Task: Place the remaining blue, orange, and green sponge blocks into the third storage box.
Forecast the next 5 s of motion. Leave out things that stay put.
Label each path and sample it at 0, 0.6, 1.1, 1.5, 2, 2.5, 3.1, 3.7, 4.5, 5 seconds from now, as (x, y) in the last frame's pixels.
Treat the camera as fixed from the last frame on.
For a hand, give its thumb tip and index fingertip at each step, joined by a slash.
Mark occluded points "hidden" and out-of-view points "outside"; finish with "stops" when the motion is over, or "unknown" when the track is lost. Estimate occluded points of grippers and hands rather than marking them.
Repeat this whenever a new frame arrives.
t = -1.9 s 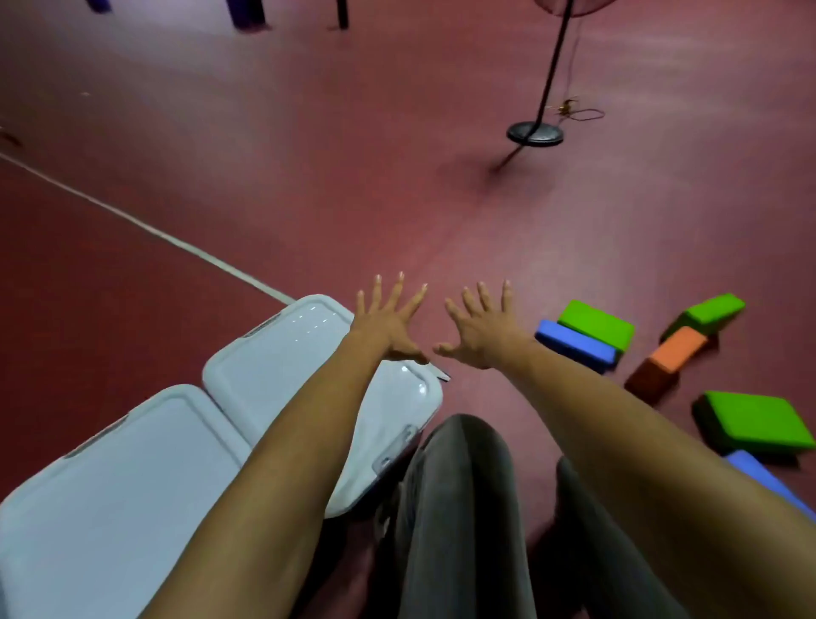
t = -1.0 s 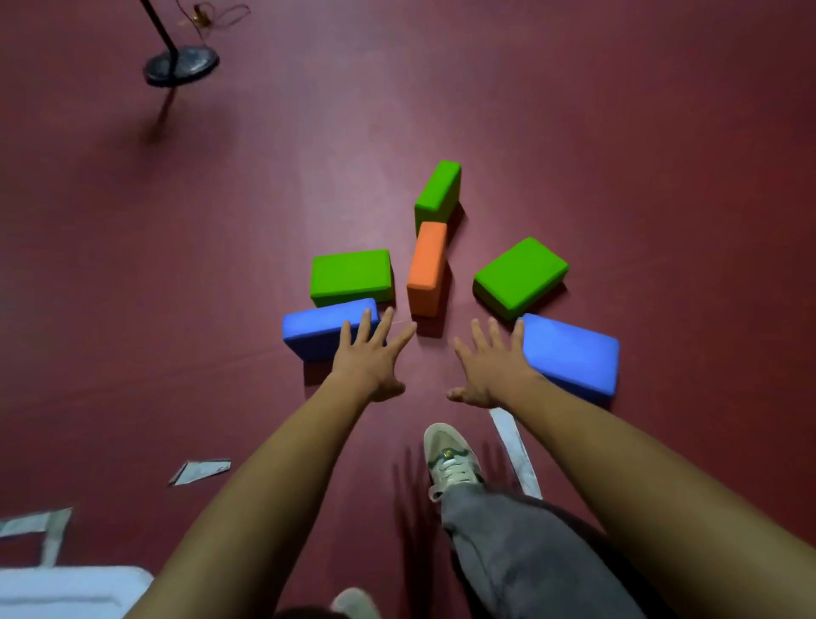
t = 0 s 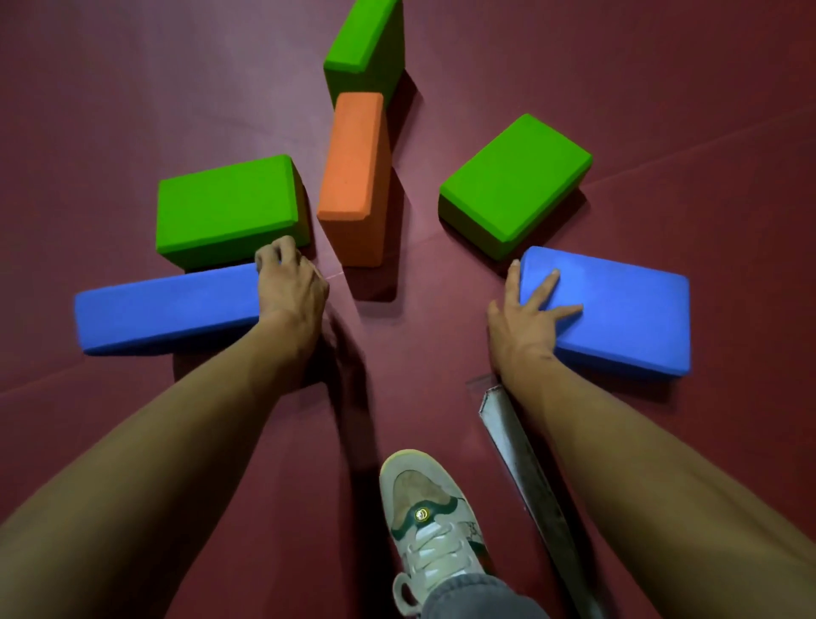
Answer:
blue sponge block: (179, 310) (281, 304) (256, 207) hidden hidden hidden hidden hidden hidden hidden
blue sponge block: (606, 313) (630, 294) outside hidden hidden hidden hidden hidden hidden hidden
left hand: (295, 283)/(294, 269) (373, 274)/(365, 248) (235, 273)/(204, 134) unknown
right hand: (509, 320)/(504, 299) (497, 307)/(493, 262) (567, 179)/(566, 72) unknown

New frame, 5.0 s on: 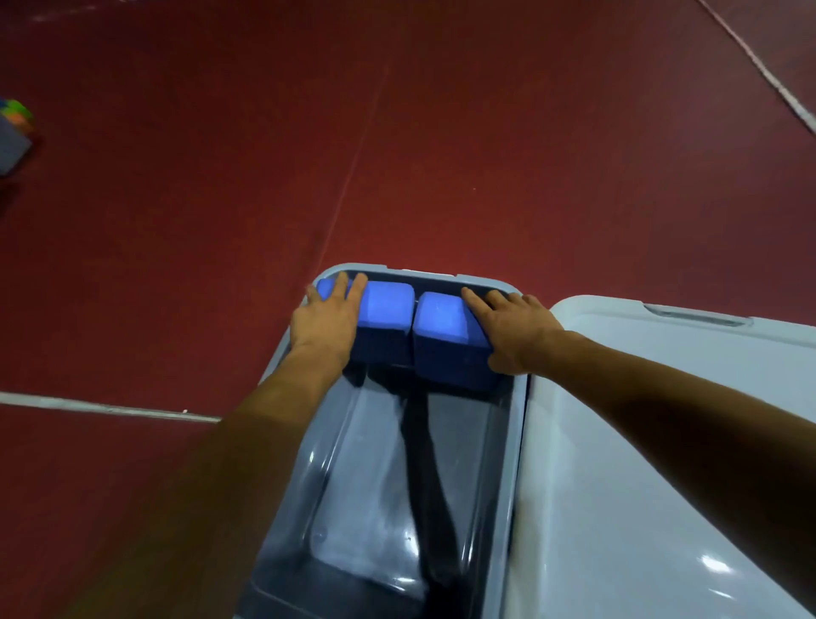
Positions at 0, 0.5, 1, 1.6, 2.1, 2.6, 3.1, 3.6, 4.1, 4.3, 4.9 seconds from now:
blue sponge block: (374, 318) (381, 327) (381, 332) (385, 331) (369, 335) (356, 323) stops
left hand: (329, 331)/(356, 270) (341, 327)/(372, 280) (348, 323)/(370, 282) (357, 325)/(370, 281) (371, 377)/(375, 312) (443, 343)/(460, 266) outside unknown
right hand: (487, 358)/(468, 284) (485, 354)/(471, 295) (481, 350)/(468, 335) (480, 337)/(463, 326) (481, 349)/(459, 335) (525, 347)/(513, 291) outside unknown

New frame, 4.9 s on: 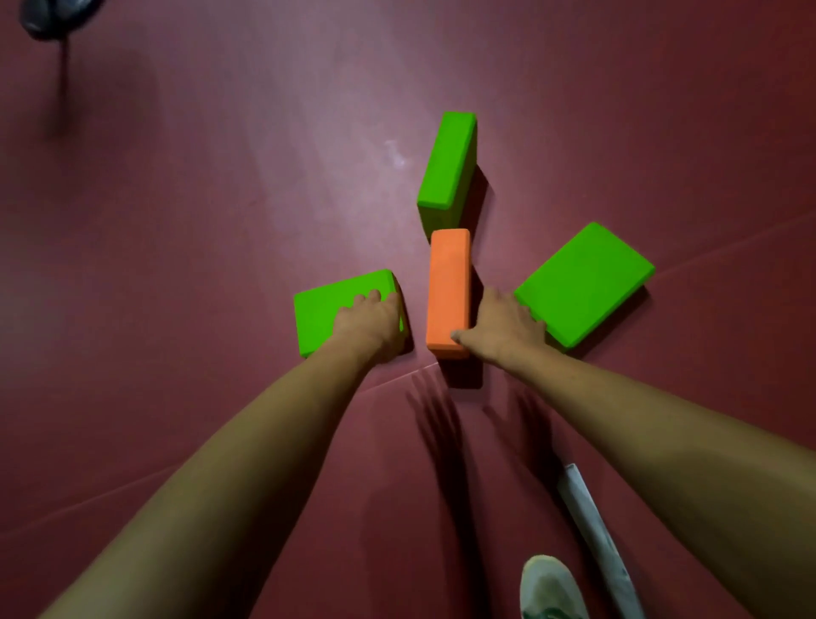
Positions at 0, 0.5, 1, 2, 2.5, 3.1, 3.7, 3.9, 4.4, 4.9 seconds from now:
green sponge block: (342, 313) (344, 308) (337, 315) (256, 302) (109, 512) outside hidden hidden outside hidden
orange sponge block: (449, 291) (439, 270) (440, 277) (420, 319) (267, 461) outside outside outside outside hidden
left hand: (402, 337)/(391, 301) (388, 298)/(406, 282) (377, 319)/(402, 302) (254, 301)/(255, 255) (78, 536)/(56, 456) outside unknown
right hand: (449, 336)/(491, 300) (410, 301)/(422, 235) (419, 309)/(425, 244) (371, 300)/(396, 242) (209, 477)/(249, 487) outside unknown

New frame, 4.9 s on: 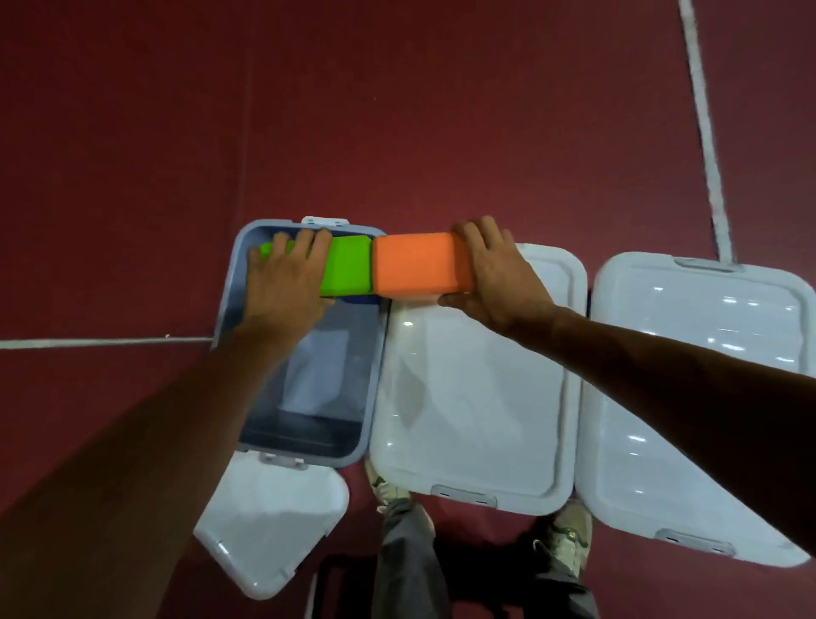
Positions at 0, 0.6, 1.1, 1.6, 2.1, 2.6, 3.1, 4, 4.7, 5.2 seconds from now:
green sponge block: (325, 265) (251, 281) (267, 291) (286, 293) (290, 296) (272, 297) (272, 297) hidden hidden hidden
orange sponge block: (423, 265) (312, 283) (315, 283) (330, 292) (332, 295) (321, 288) (321, 288) hidden hidden hidden
left hand: (328, 309)/(317, 241) (247, 312)/(245, 256) (249, 315)/(261, 276) (271, 314)/(281, 274) (279, 305)/(282, 265) (293, 300)/(292, 254) (407, 280)/(416, 229) outside outside outside
right hand: (441, 303)/(457, 232) (338, 310)/(353, 270) (345, 305)/(353, 269) (355, 308)/(355, 262) (355, 299)/(351, 263) (342, 303)/(342, 261) (444, 282)/(455, 237) outside outside outside

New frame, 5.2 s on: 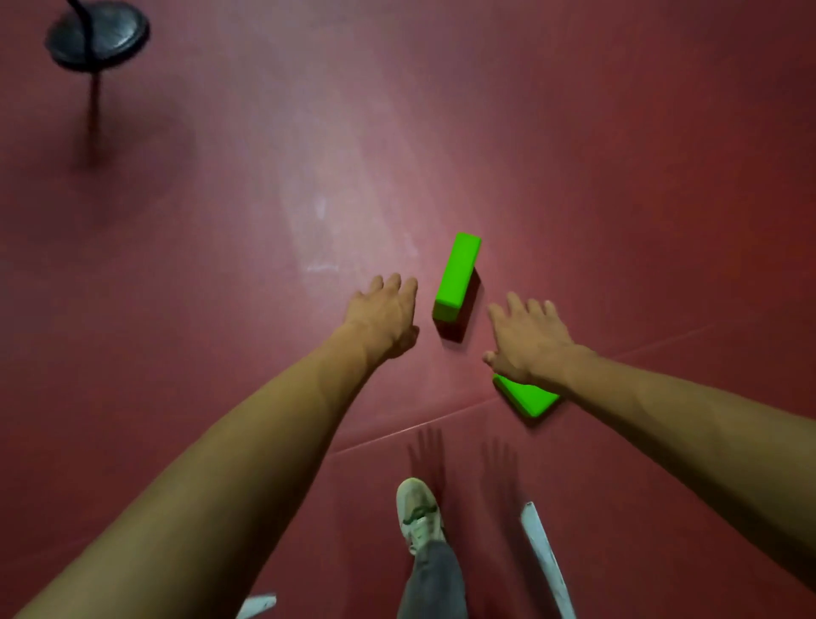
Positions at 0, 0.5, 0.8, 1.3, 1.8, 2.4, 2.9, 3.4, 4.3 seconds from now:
green sponge block: (456, 277) (456, 277) (456, 277) (456, 277) (457, 268) (485, 323) (379, 334) (180, 454) outside
green sponge block: (527, 394) (527, 394) (527, 394) (527, 394) (547, 370) (524, 365) (434, 331) (240, 425) outside
left hand: (416, 329)/(407, 286) (466, 293)/(448, 269) (487, 326)/(470, 303) (488, 315)/(477, 281) (474, 318)/(472, 278) (509, 337)/(495, 292) (406, 334)/(371, 294) (209, 463)/(109, 438) outside
right hand: (482, 355)/(496, 314) (531, 318)/(556, 291) (536, 373)/(567, 352) (499, 346)/(548, 337) (523, 352)/(572, 345) (554, 333)/(543, 349) (424, 290)/(438, 318) (211, 446)/(254, 373) outside

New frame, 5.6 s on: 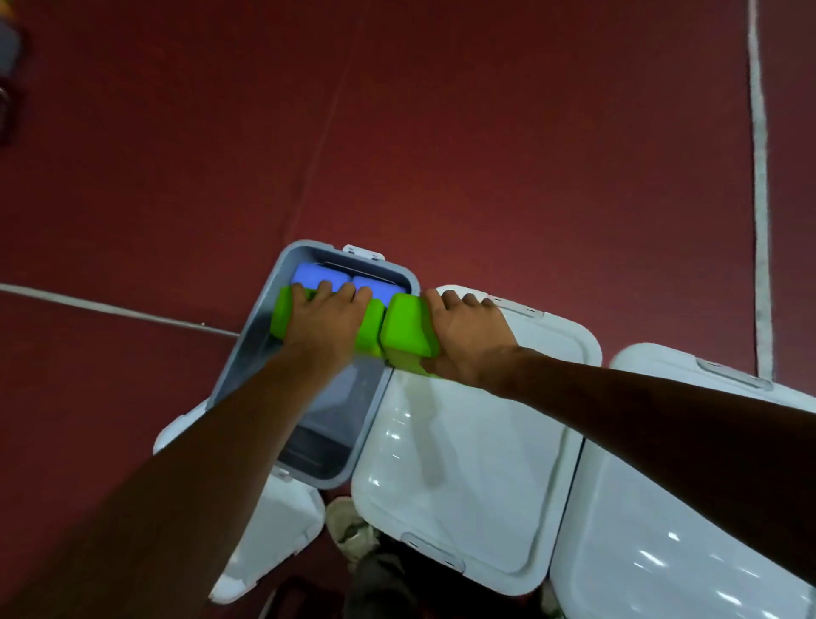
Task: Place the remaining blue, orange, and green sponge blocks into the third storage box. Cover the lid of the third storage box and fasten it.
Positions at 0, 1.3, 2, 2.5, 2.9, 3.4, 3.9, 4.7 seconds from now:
green sponge block: (328, 320) (287, 333) (300, 343) (317, 369) stops
green sponge block: (421, 333) (346, 344) (356, 357) stops
left hand: (345, 331)/(363, 287) (280, 346)/(302, 319) (314, 369)/(325, 311) (322, 371)/(326, 313) (363, 357)/(358, 315) (427, 346)/(431, 299) (423, 399)/(424, 329) (171, 482)/(146, 415)
right hand: (422, 362)/(430, 292) (333, 356)/(345, 320) (354, 356)/(363, 324) (336, 373)/(359, 324) (371, 369)/(390, 324) (435, 354)/(455, 305) (437, 409)/(470, 340) (192, 501)/(190, 430)

